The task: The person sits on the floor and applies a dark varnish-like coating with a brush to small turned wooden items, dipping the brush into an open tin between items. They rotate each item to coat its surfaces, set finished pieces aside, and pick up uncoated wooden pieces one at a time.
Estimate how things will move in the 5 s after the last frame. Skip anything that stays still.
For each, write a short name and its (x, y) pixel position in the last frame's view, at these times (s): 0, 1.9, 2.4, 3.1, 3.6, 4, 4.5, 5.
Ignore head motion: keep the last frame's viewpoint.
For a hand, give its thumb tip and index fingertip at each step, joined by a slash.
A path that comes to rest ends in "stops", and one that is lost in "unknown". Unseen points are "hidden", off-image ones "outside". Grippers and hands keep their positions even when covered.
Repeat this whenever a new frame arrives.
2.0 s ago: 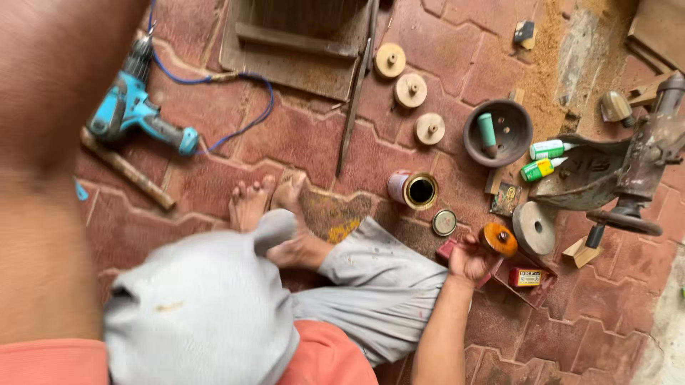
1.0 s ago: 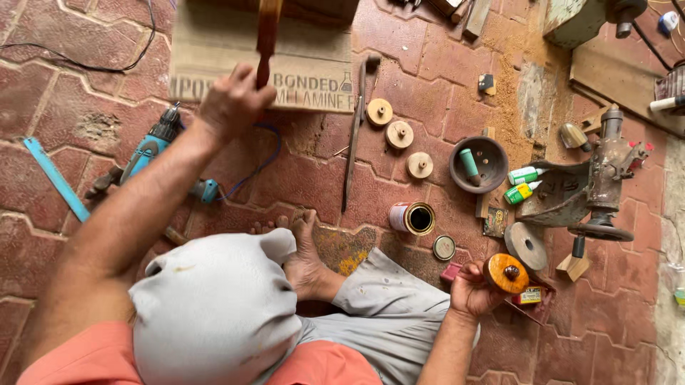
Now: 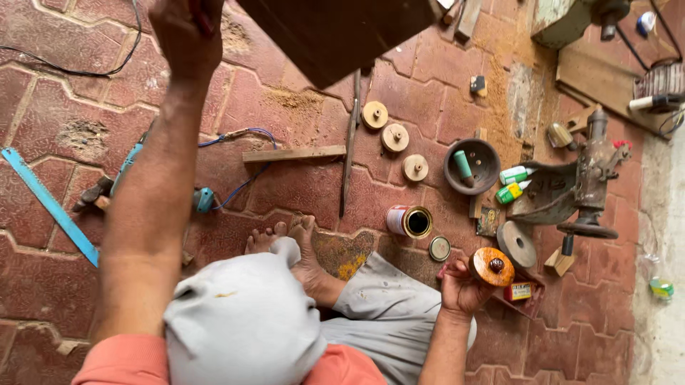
varnished round wooden lid with knob: (493, 266) (454, 260) (354, 230) (178, 225) (152, 209) (173, 220) (204, 221) (217, 206)
red-handled paintbrush: (200, 16) (181, 71) hidden hidden hidden hidden (29, 247) (62, 262)
hinged plywood boards: (337, 30) (268, 63) (122, 164) outside outside stops
left hand: (226, 0)/outside (193, 52)/(177, 38) (178, 182)/(172, 169) (86, 266)/(92, 253) outside outside (23, 249)/(23, 232) (68, 259)/(71, 252)
right hand: (506, 276)/(495, 257) (461, 268)/(454, 253) (372, 237)/(355, 211) (188, 228)/(177, 207) (162, 222)/(146, 197) (189, 224)/(183, 198) (217, 225)/(218, 225) (229, 212)/(231, 213)

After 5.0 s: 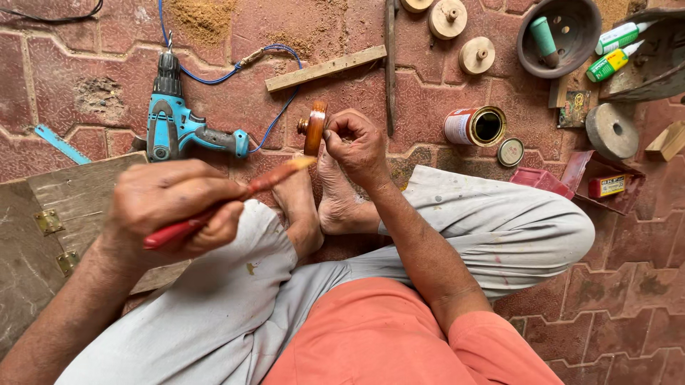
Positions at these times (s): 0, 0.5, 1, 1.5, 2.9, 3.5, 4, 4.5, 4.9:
varnished round wooden lid with knob: (315, 128) (336, 128) (347, 119) (339, 128) (341, 147) (343, 134) (350, 121) (351, 111) (349, 105)
red-handled paintbrush: (236, 198) (272, 187) (304, 185) (310, 150) (300, 162) (276, 195) (270, 178) (279, 172) (263, 171)
left hand: (237, 194)/(240, 187) (266, 185)/(270, 174) (299, 199)/(304, 182) (309, 164)/(311, 149) (298, 176)/(297, 163) (284, 189)/(286, 184) (276, 185)/(279, 172) (277, 198)/(278, 177) (262, 189)/(256, 178)
right hand: (328, 133)/(330, 134) (349, 136)/(353, 135) (358, 127)/(360, 126) (353, 130)/(356, 131) (352, 147)/(359, 143) (353, 141)/(362, 137) (359, 133)/(364, 130) (361, 115)/(353, 113) (371, 105)/(351, 100)

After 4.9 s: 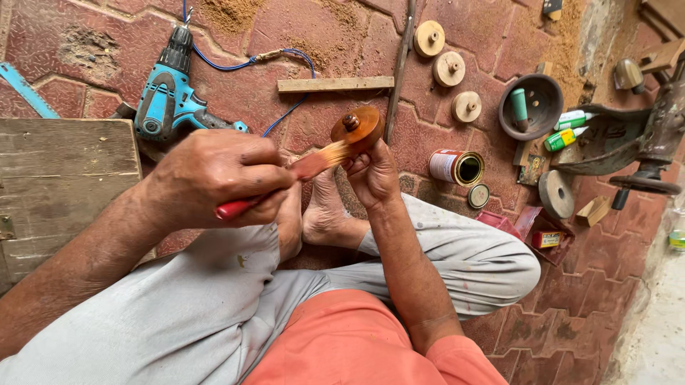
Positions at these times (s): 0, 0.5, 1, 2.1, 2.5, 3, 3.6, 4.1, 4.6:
varnished round wooden lid with knob: (358, 128) (340, 121) (265, 118) (86, 174) (84, 177) (99, 200) (101, 201) (107, 201) (107, 201)
red-handled paintbrush: (287, 178) (146, 104) outside outside outside outside (15, 195) outside (177, 131)
left hand: (281, 195)/(278, 183) (129, 159)/(143, 109) (96, 190)/(74, 190) (41, 179)/(24, 180) (39, 178)/(27, 177) (52, 215)/(41, 213) (69, 220)/(57, 219) (37, 209)/(20, 213) (207, 176)/(198, 172)
right hand: (379, 133)/(359, 124) (355, 126)/(338, 113) (251, 129)/(238, 107) (61, 166)/(53, 175) (65, 186)/(46, 184) (98, 201)/(88, 201) (109, 205)/(101, 203) (169, 210)/(164, 205) (222, 181)/(227, 172)

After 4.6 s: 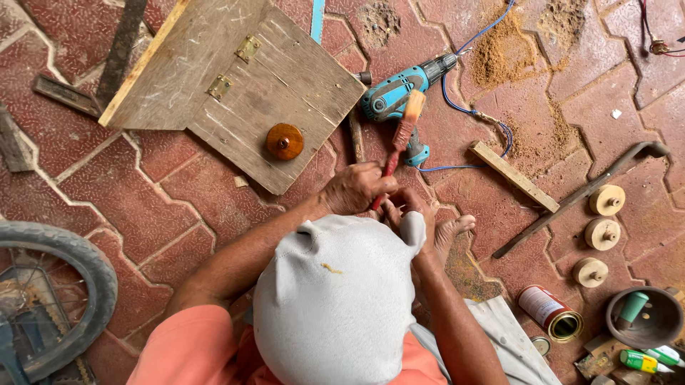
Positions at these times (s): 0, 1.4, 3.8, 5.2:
red-handled paintbrush: (398, 148) outside hidden (657, 284)
hinged plywood boards: (230, 75) (237, 61) hidden (555, 262)
left hand: (386, 193)/(386, 187) (171, 35)/(144, 35) unknown
right hand: (384, 200)/(391, 196) (282, 26)/(282, 24) outside (608, 309)/(620, 309)

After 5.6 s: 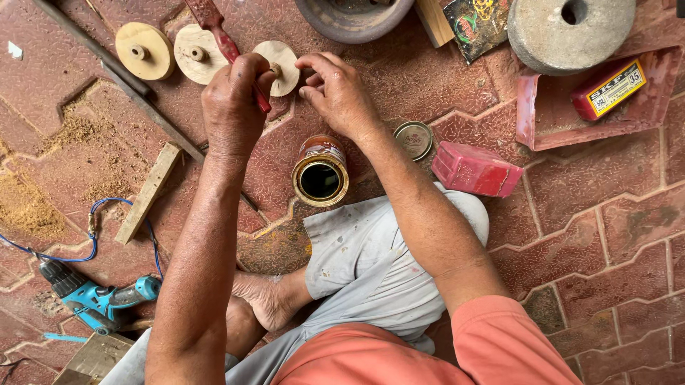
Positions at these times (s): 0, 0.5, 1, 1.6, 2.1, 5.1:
red-handled paintbrush: (223, 41) (215, 47) (215, 40) (184, 34) (195, 48) (271, 221)
left hand: (275, 72)/(258, 66) (271, 71)/(257, 66) (292, 85)/(264, 61) (289, 92)/(241, 59) (289, 106)/(238, 70) (253, 219)/(257, 222)
right hand: (299, 90)/(296, 64) (300, 91)/(296, 66) (300, 88)/(294, 62) (289, 79)/(286, 58) (286, 88)/(286, 72) unknown

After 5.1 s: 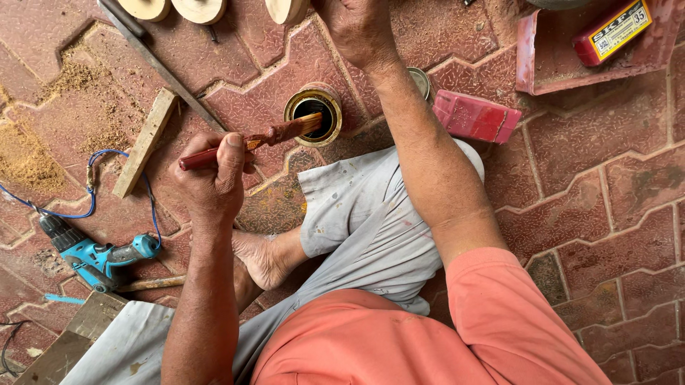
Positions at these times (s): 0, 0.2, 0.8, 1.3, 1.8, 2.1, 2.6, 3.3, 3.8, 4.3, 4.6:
red-handled paintbrush: (255, 141) (257, 139) (252, 134) (245, 127) (182, 58) (240, 90) (231, 69) (234, 118) (204, 31) (222, 102) (238, 101)
pale round wooden lid with knob: hidden hidden outside outside (277, 4) outside outside outside (270, 20) (272, 11) (277, 5)
left hand: (235, 134)/(240, 143) (237, 132)/(242, 139) (232, 125)/(237, 133) (219, 118)/(228, 128) (150, 72)/(159, 67) (212, 108)/(214, 107) (218, 83)/(213, 80) (229, 115)/(220, 116) (206, 38)/(200, 37) (221, 113)/(210, 108) (237, 114)/(227, 111)

